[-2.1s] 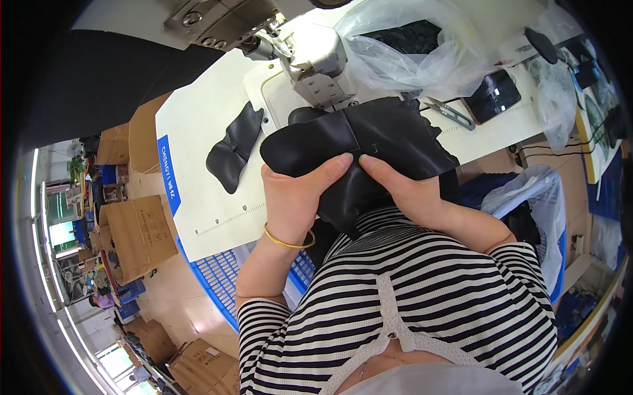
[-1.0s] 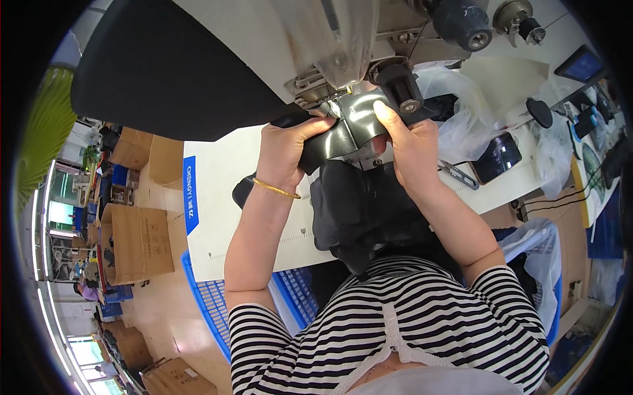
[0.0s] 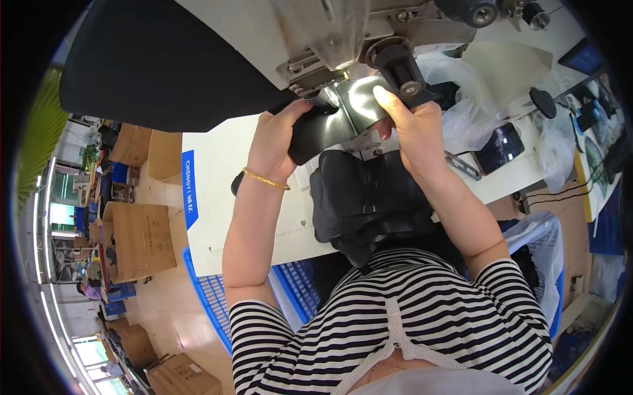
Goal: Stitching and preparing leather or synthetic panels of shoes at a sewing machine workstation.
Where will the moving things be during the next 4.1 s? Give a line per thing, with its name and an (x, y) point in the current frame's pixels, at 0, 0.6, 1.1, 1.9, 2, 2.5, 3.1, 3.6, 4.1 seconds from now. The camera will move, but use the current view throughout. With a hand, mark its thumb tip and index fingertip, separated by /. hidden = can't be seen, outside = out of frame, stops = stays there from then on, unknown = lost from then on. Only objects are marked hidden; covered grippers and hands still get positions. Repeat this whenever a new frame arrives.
black leather shoe panel: (344, 113) (357, 134) (367, 159) (368, 160) (369, 161) (368, 161) (355, 139) (348, 115) (346, 115)
left hand: (305, 104)/(315, 100) (325, 152)/(324, 134) (353, 181)/(343, 153) (354, 178)/(343, 153) (345, 172)/(338, 152) unknown
right hand: (377, 95)/(371, 90) (383, 137)/(382, 121) (374, 177)/(375, 156) (372, 180)/(373, 158) (372, 180)/(373, 159) (371, 181)/(371, 163) (389, 133)/(385, 136) (382, 94)/(376, 91) (380, 92)/(374, 88)

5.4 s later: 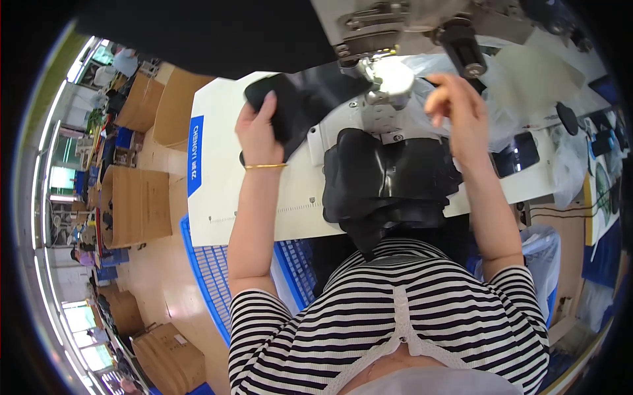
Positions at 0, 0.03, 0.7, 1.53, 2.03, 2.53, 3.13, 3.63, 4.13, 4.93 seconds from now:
black leather shoe panel: (302, 99) (291, 107) (271, 148) stops
black leather shoe panel: (390, 168) (390, 168) (390, 168) (390, 168) (382, 168) (384, 181) (399, 174) (397, 172) (397, 172) (401, 166)
small black strap loop: hidden hidden hidden (386, 170) (380, 175) (385, 179) (393, 186) (392, 185) (392, 185) (388, 175)
left hand: (276, 91)/(276, 93) (264, 104)/(263, 104) (357, 156)/(335, 144) (333, 153)/(330, 141) (375, 170)/(369, 171) (376, 179)/(369, 159) (380, 180)/(373, 162) (384, 189)/(378, 167) (386, 188)/(378, 166) (381, 177)/(373, 154)
right hand: (435, 79)/(424, 81) (444, 84)/(434, 85) (453, 75)/(458, 74) (400, 167)/(394, 160) (386, 175)/(385, 177) (396, 232)/(383, 217) (399, 195)/(402, 176) (399, 193)/(400, 175) (399, 192)/(400, 175) (431, 165)/(428, 154)

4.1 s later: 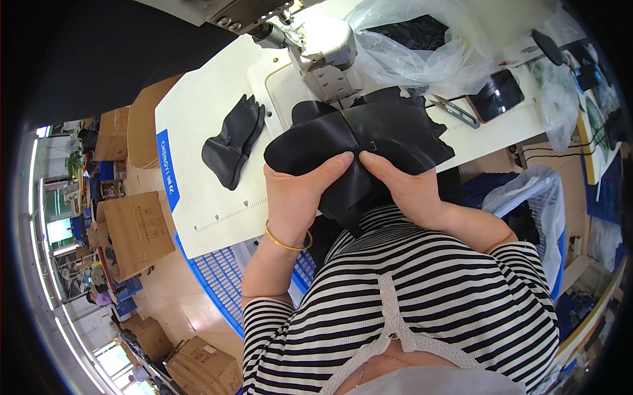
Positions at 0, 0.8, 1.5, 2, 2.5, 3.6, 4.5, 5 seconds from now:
black leather shoe panel: (356, 137) (355, 129) (310, 51) (309, 53) (309, 49) (343, 109) stops
small black strap loop: (356, 153) (346, 143) hidden hidden hidden (342, 118) (345, 122) (346, 123)
left hand: (348, 157)/(335, 135) (339, 147)/(325, 123) (291, 57)/(285, 48) (289, 55)/(287, 48) (284, 53)/(288, 47) (334, 125)/(319, 94) (320, 122)/(308, 100) (339, 132)/(322, 103)
right hand: (367, 159)/(364, 139) (394, 121)/(389, 109) (355, 18)/(348, 29) (357, 18)/(348, 25) (345, 15)/(353, 20) (373, 94)/(373, 91) (361, 121)/(361, 100) (358, 125)/(358, 104)

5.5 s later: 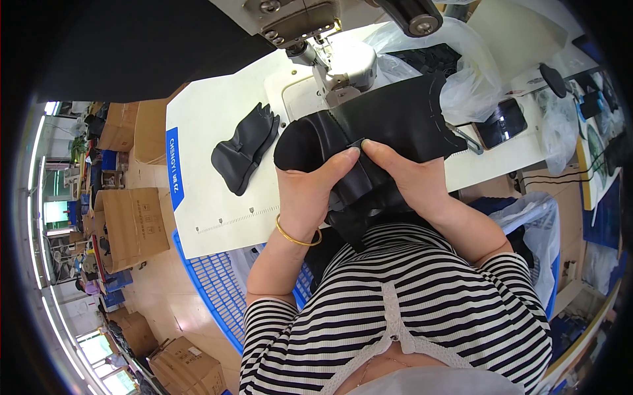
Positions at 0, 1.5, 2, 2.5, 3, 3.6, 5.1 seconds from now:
black leather shoe panel: (366, 128) (339, 80) (338, 76) (337, 76) (272, 96) (247, 137) (247, 149)
small black strap loop: (359, 144) hidden hidden hidden hidden hidden (241, 153)
left hand: (352, 153)/(341, 123) (317, 71)/(312, 66) (314, 70)/(310, 63) (300, 70)/(304, 62) (246, 101)/(244, 94) (261, 152)/(244, 145) (322, 143)/(321, 130)
right hand: (370, 147)/(372, 127) (377, 50)/(373, 57) (380, 50)/(372, 52) (379, 50)/(374, 51) (396, 59)/(382, 58) (424, 55)/(426, 53) (369, 150)/(365, 149)

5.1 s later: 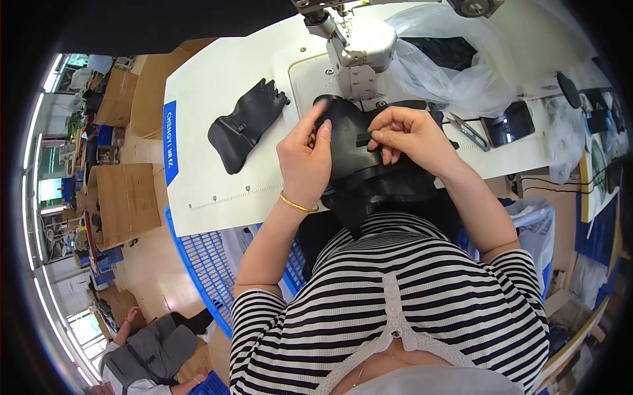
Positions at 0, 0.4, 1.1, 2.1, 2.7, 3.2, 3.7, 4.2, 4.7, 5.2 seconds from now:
black leather shoe panel: (368, 150) (366, 146) (358, 136) (358, 134) (363, 131) (363, 138) (381, 134) (376, 135) (389, 133) (391, 131)
left hand: (328, 122)/(327, 109) (327, 120)/(330, 102) (360, 130)/(356, 134) (362, 133)/(351, 136) (360, 124)/(351, 135) (364, 134)/(358, 138) (358, 136)/(357, 134) (371, 136)/(359, 141) (373, 141)/(370, 143) (380, 149)/(379, 144)
right hand: (376, 134)/(372, 133) (380, 134)/(376, 134) (382, 130)/(381, 131) (382, 126)/(385, 131) (382, 125)/(386, 131) (374, 132)/(376, 138) (484, 62)/(483, 48) outside outside outside

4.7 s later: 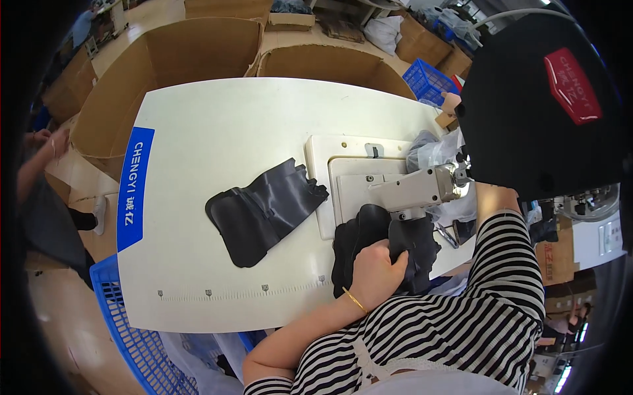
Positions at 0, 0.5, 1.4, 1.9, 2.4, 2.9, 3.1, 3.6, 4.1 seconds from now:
left hand: (408, 254)/(398, 254) (402, 258)/(392, 253) (388, 243)/(374, 240) (391, 247)/(371, 244) (399, 259)/(397, 251) (400, 261)/(399, 252) (400, 262)/(400, 253) (398, 257)/(394, 247) (393, 252)/(381, 247)
right hand: (463, 124)/(464, 112) (438, 109)/(438, 91) (476, 174)/(479, 159) (464, 154)/(465, 144) (438, 116)/(440, 113) (416, 111)/(420, 111) (413, 113)/(418, 113) (427, 116)/(431, 115) (466, 198)/(470, 187)

